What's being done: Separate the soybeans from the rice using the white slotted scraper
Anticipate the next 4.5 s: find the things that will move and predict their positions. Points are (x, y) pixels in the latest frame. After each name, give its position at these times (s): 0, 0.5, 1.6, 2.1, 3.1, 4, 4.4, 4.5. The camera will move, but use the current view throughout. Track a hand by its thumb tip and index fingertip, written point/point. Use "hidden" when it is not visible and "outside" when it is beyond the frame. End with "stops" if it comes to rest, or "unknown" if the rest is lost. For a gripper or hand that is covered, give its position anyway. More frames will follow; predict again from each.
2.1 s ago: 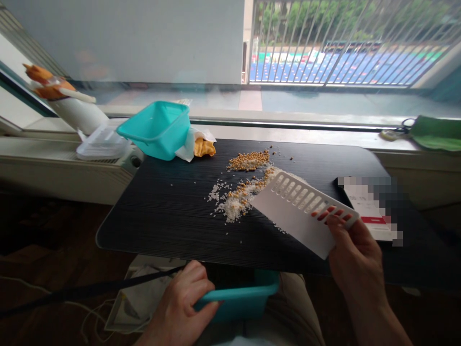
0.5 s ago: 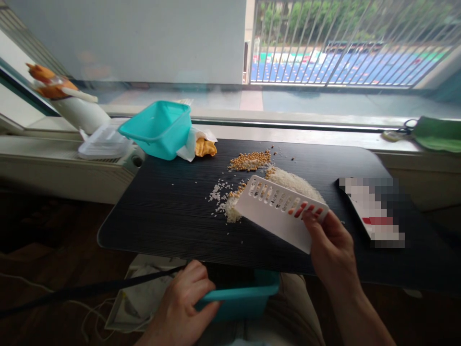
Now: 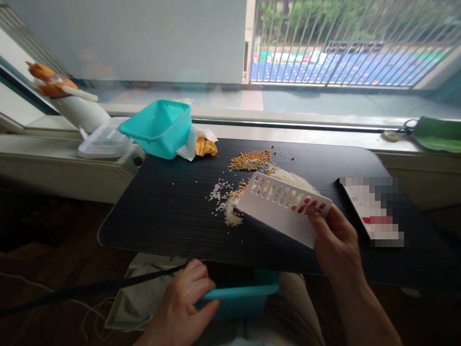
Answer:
white slotted scraper: (283, 209) (279, 208) (281, 205) (292, 214) (294, 220) (290, 227) (295, 229) (291, 233)
right hand: (308, 204)/(304, 206) (304, 202)/(302, 205) (305, 197)/(304, 201) (317, 205)/(316, 206) (321, 212)/(320, 209) (320, 220)/(314, 222) (322, 221)/(317, 222) (320, 223)/(313, 226)

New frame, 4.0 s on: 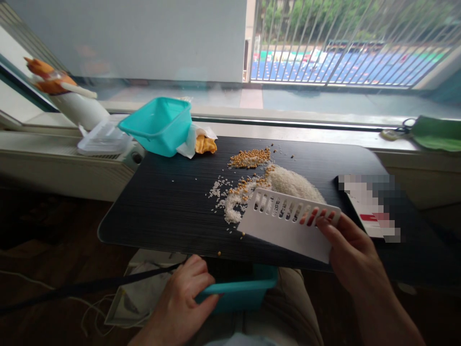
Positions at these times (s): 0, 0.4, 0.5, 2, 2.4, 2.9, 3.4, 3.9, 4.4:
white slotted scraper: (290, 223) (294, 226) (290, 229) (289, 196) (286, 203) (290, 214) (289, 222) (279, 232) (292, 248)
right hand: (318, 216)/(313, 218) (321, 217)/(316, 219) (319, 218)/(312, 222) (313, 191)/(310, 192) (310, 195)/(308, 198) (316, 205)/(311, 205) (317, 213)/(311, 217) (307, 222)/(297, 222) (324, 235)/(314, 234)

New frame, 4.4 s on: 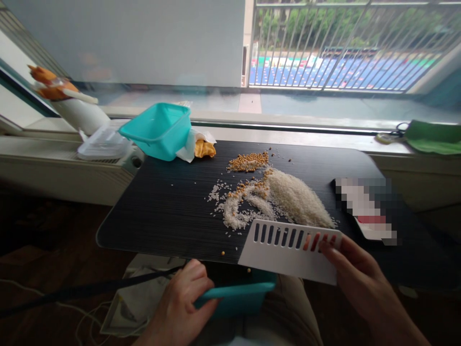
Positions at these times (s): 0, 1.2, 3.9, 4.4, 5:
white slotted scraper: (290, 251) (277, 207) (257, 192) (254, 201) (250, 189)
mixed pile of rice and soybeans: (242, 201) (231, 205) (246, 205) (244, 212) (246, 213)
right hand: (321, 238)/(311, 237) (302, 200)/(298, 203) (276, 198)/(268, 196) (273, 206)/(266, 206) (265, 188)/(262, 191)

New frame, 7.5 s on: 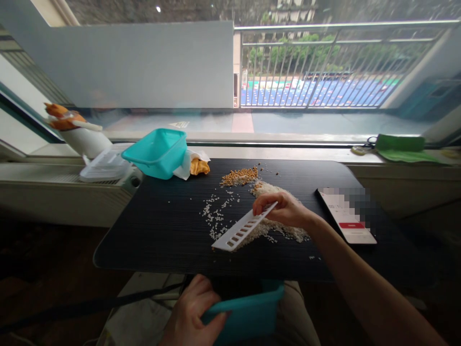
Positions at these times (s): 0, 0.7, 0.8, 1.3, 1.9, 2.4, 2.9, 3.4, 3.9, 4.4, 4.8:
white slotted scraper: (243, 229) (253, 234) (244, 239) (239, 241) (281, 232) (284, 237) (290, 242) (286, 239) (291, 243) (291, 244) (287, 242)
teal plastic container: (244, 309) (231, 310) (225, 310) (222, 309) (238, 316) (241, 315) stops
mixed pile of rice and soybeans: (258, 231) (230, 243) (241, 220) (236, 221) (230, 239) (231, 239) stops
left hand: (217, 304)/(217, 321) (201, 310)/(204, 319) (197, 309)/(200, 318) (195, 310)/(196, 319) (205, 316)/(209, 327) (210, 312)/(212, 326) stops
right hand: (258, 216)/(258, 218) (272, 236)/(265, 227) (263, 238)/(255, 229) (257, 240)/(251, 233) (298, 233)/(297, 225) (302, 233)/(301, 226) (306, 239)/(305, 232) (302, 232)/(303, 228) (308, 235)/(307, 231) (308, 235)/(307, 233) (304, 236)/(302, 234)

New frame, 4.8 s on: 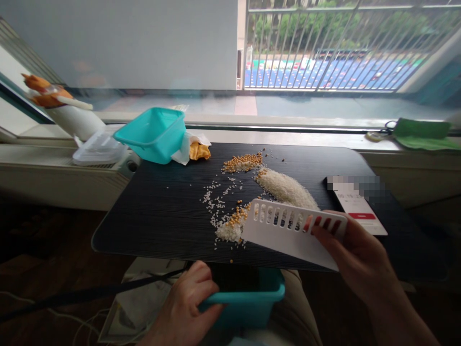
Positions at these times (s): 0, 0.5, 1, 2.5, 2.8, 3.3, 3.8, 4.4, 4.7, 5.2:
white slotted scraper: (294, 232) (289, 247) (273, 211) (296, 233) (306, 249) (296, 250) (275, 216) (269, 219) (274, 221) (278, 221)
teal plastic container: (243, 299) (243, 299) (243, 298) (242, 297) (243, 297) (242, 298) (242, 297) (242, 297) (242, 297) (222, 297)
mixed pile of rice and soybeans: (235, 224) (239, 219) (235, 229) (236, 224) (242, 220) (242, 220) (230, 230) (228, 236) stops
left hand: (212, 295)/(215, 308) (212, 296)/(213, 310) (211, 296)/(213, 309) (212, 295)/(215, 307) (213, 293)/(217, 308) (213, 293)/(216, 308) (211, 296)/(215, 309) (213, 295)/(215, 307) (213, 295)/(214, 308) (194, 292)/(197, 306)
right hand: (315, 226)/(311, 224) (311, 236)/(307, 231) (290, 205)/(289, 202) (316, 227)/(316, 223) (329, 241)/(327, 237) (318, 239)/(314, 238) (291, 211)/(291, 208) (287, 211)/(284, 209) (292, 213)/(291, 211) (296, 213)/(296, 210)

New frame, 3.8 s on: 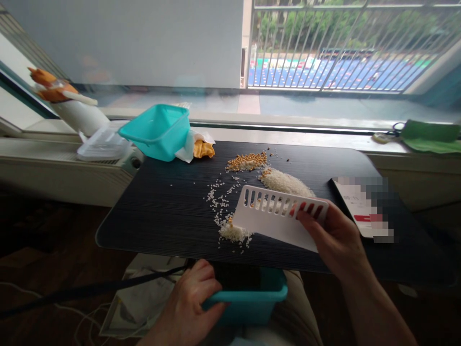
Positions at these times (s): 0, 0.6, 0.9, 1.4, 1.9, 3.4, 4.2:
white slotted scraper: (279, 216) (274, 219) (279, 222) (284, 221) (273, 209) (278, 221) (267, 221)
teal plastic container: (245, 297) (245, 296) (245, 296) (225, 296) (227, 294) stops
mixed pile of rice and soybeans: (233, 230) (232, 235) (230, 235) (232, 234) (235, 230) (229, 234) (230, 240)
left hand: (214, 295)/(217, 307) (215, 294)/(218, 306) (215, 294)/(217, 307) (197, 290)/(199, 304) (200, 287)/(202, 301) stops
right hand: (297, 211)/(296, 208) (293, 211)/(290, 210) (298, 214)/(296, 212) (302, 214)/(302, 211) (287, 204)/(288, 202) (295, 213)/(295, 211) (285, 212)/(284, 209)

